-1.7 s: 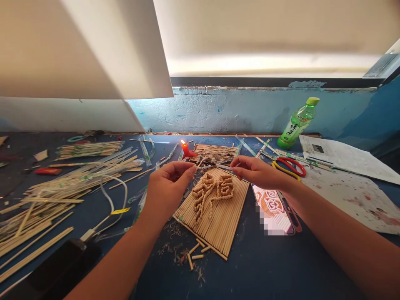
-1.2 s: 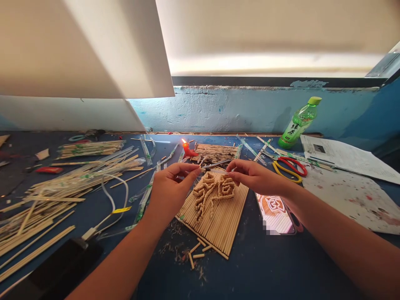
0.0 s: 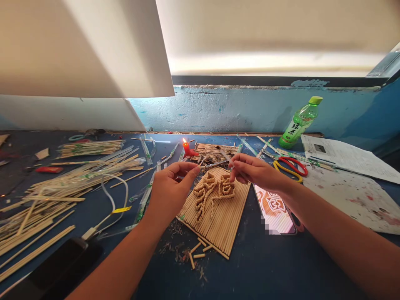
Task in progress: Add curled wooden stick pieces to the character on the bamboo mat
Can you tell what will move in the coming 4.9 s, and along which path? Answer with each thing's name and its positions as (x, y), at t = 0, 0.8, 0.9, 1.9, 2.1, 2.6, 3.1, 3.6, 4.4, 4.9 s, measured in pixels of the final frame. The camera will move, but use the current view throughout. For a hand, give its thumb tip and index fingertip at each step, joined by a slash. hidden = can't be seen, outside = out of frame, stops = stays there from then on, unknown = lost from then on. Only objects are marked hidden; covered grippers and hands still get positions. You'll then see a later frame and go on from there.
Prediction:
translucent glue stick with a burnt tip: (220, 163) (240, 165) (240, 165) hidden hidden hidden hidden hidden hidden hidden
short wooden stick piece: (200, 167) (204, 171) (204, 170) (218, 186) (221, 180) (210, 215) hidden hidden hidden hidden
left hand: (202, 169)/(199, 170) (206, 172)/(202, 175) (206, 172)/(202, 174) (219, 185)/(219, 189) (213, 180)/(211, 186) stops
right hand: (233, 163)/(232, 169) (244, 167)/(244, 167) (245, 167)/(244, 167) (222, 189)/(215, 188) (229, 183)/(224, 181) (217, 219)/(214, 221) (214, 221)/(211, 225) (214, 220)/(211, 226) stops

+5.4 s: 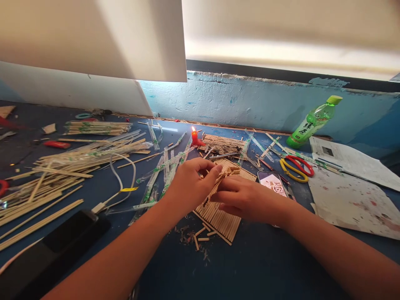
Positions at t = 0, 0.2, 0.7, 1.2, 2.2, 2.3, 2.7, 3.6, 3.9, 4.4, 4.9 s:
translucent glue stick with a burnt tip: hidden hidden hidden hidden hidden hidden hidden (263, 138) (282, 119) (346, 102) (396, 90)
short wooden stick piece: (211, 233) (211, 233) (211, 233) (211, 233) (232, 177) (232, 178) (224, 174) (216, 164) (218, 165) (219, 167) (219, 168)
left hand: (223, 168)/(220, 175) (223, 168)/(220, 175) (224, 169)/(220, 176) (224, 169)/(220, 176) (237, 180)/(238, 183) (238, 182)/(237, 184) (230, 174)/(224, 175) (221, 163)/(216, 165) (223, 164)/(218, 167) (225, 166)/(219, 167) (226, 167)/(220, 168)
right hand: (224, 206)/(216, 207) (224, 206)/(219, 209) (224, 204)/(221, 211) (224, 210)/(218, 212) (241, 181)/(239, 180) (241, 182)/(238, 181) (257, 157)/(256, 157) (266, 141)/(267, 143) (282, 129)/(279, 129) (337, 113)/(330, 114) (384, 109)/(369, 107)

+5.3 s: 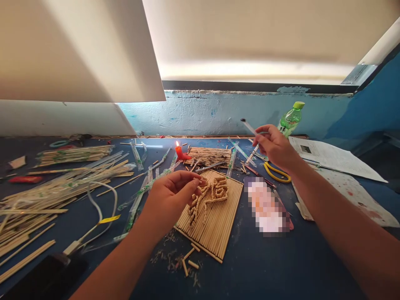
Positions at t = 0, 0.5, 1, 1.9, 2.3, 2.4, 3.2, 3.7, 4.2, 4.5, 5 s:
translucent glue stick with a burnt tip: (251, 129) (197, 139) (185, 140) (184, 140) (184, 141) (184, 141) (186, 143) (224, 172) (217, 180) (217, 181) (225, 172)
short wooden stick piece: (201, 179) (209, 186) (211, 190) (208, 187) (208, 187) (209, 186) (210, 189) (200, 181) (197, 174) stops
left hand: (202, 181)/(201, 181) (212, 190)/(214, 189) (212, 193)/(214, 194) (209, 190)/(212, 185) (210, 190)/(212, 187) (210, 191)/(212, 187) (210, 191)/(212, 189) (201, 185)/(200, 184) (199, 178)/(196, 175) stops
right hand: (256, 136)/(255, 134) (207, 143)/(203, 142) (195, 142)/(192, 143) (192, 141)/(190, 142) (193, 141)/(191, 143) (193, 141)/(191, 143) (195, 143)/(192, 144) (230, 176)/(229, 175) (227, 186)/(224, 188) (227, 186)/(224, 188) (231, 180)/(230, 183)

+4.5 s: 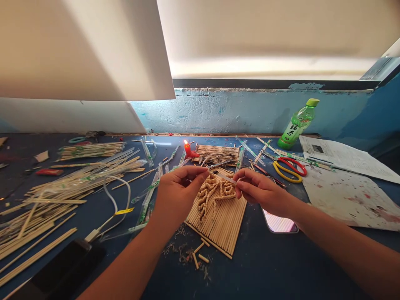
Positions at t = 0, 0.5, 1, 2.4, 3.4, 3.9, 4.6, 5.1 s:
translucent glue stick with a burnt tip: (227, 178) (236, 170) (248, 160) hidden hidden hidden hidden hidden
short wooden stick piece: (209, 171) (208, 171) (208, 172) (217, 186) (217, 192) (218, 192) (216, 197) (216, 198)
left hand: (212, 174)/(208, 171) (210, 174)/(207, 173) (212, 173)/(208, 178) (222, 187)/(223, 191) (220, 193)/(216, 199) (221, 193)/(217, 200) (217, 196)/(215, 201) (216, 197)/(216, 202)
right hand: (238, 183)/(234, 185) (242, 177)/(241, 180) (248, 162)/(248, 163) (224, 191)/(219, 191) (250, 194)/(249, 194) (255, 196)/(255, 196) (225, 221)/(222, 226) (222, 220)/(221, 226)

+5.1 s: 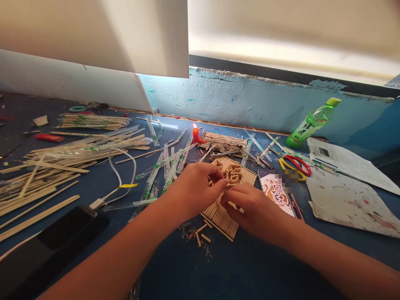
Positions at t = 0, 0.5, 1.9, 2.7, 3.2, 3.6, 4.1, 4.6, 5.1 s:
translucent glue stick with a burnt tip: hidden hidden hidden hidden hidden hidden hidden (256, 141) (264, 116)
short wooden stick piece: (226, 182) (221, 190) (219, 198) hidden hidden hidden hidden hidden hidden
short wooden stick piece: (206, 238) (206, 238) (206, 238) (206, 237) (223, 208) (237, 184) (230, 173) (231, 173) (232, 176)
left hand: (227, 182)/(225, 186) (220, 191)/(223, 191) (217, 197)/(221, 200) (226, 180)/(225, 184) (234, 181)/(231, 187) (246, 189)/(247, 191) (239, 173)/(235, 174) stops
right hand: (229, 205)/(228, 210) (226, 204)/(225, 210) (225, 206)/(224, 211) (210, 246)/(210, 245) (229, 212)/(227, 216) (244, 189)/(242, 188) (253, 151)/(251, 151) (255, 144)/(255, 148) (266, 125)/(262, 124)

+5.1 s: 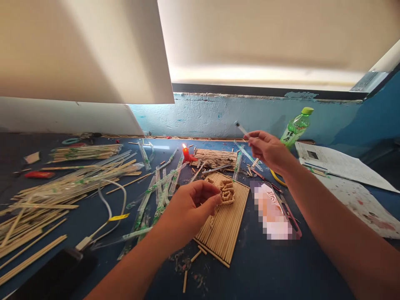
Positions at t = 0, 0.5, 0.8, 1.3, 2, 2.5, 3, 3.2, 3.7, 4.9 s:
translucent glue stick with a burnt tip: (245, 133) (195, 146) (194, 145) (193, 146) (193, 146) (194, 146) (193, 146) (194, 145) (207, 150) (224, 180)
short wooden stick piece: (221, 196) (226, 204) (226, 207) (226, 208) (226, 209) (226, 210) (227, 210) (226, 210) (226, 203) (205, 174)
left hand: (225, 198)/(222, 196) (228, 203)/(225, 205) (229, 208)/(228, 209) (229, 210)/(228, 209) (228, 210)/(228, 211) (229, 211)/(229, 212) (229, 211)/(229, 211) (229, 211)/(229, 211) (226, 206)/(226, 206) (207, 176)/(203, 174)
right hand: (248, 140)/(245, 140) (202, 148)/(197, 147) (200, 146)/(196, 146) (200, 147)/(196, 147) (199, 147)/(195, 147) (198, 147)/(196, 147) (199, 147)/(196, 147) (200, 147)/(196, 149) (211, 146)/(207, 151) (236, 188)/(231, 191)

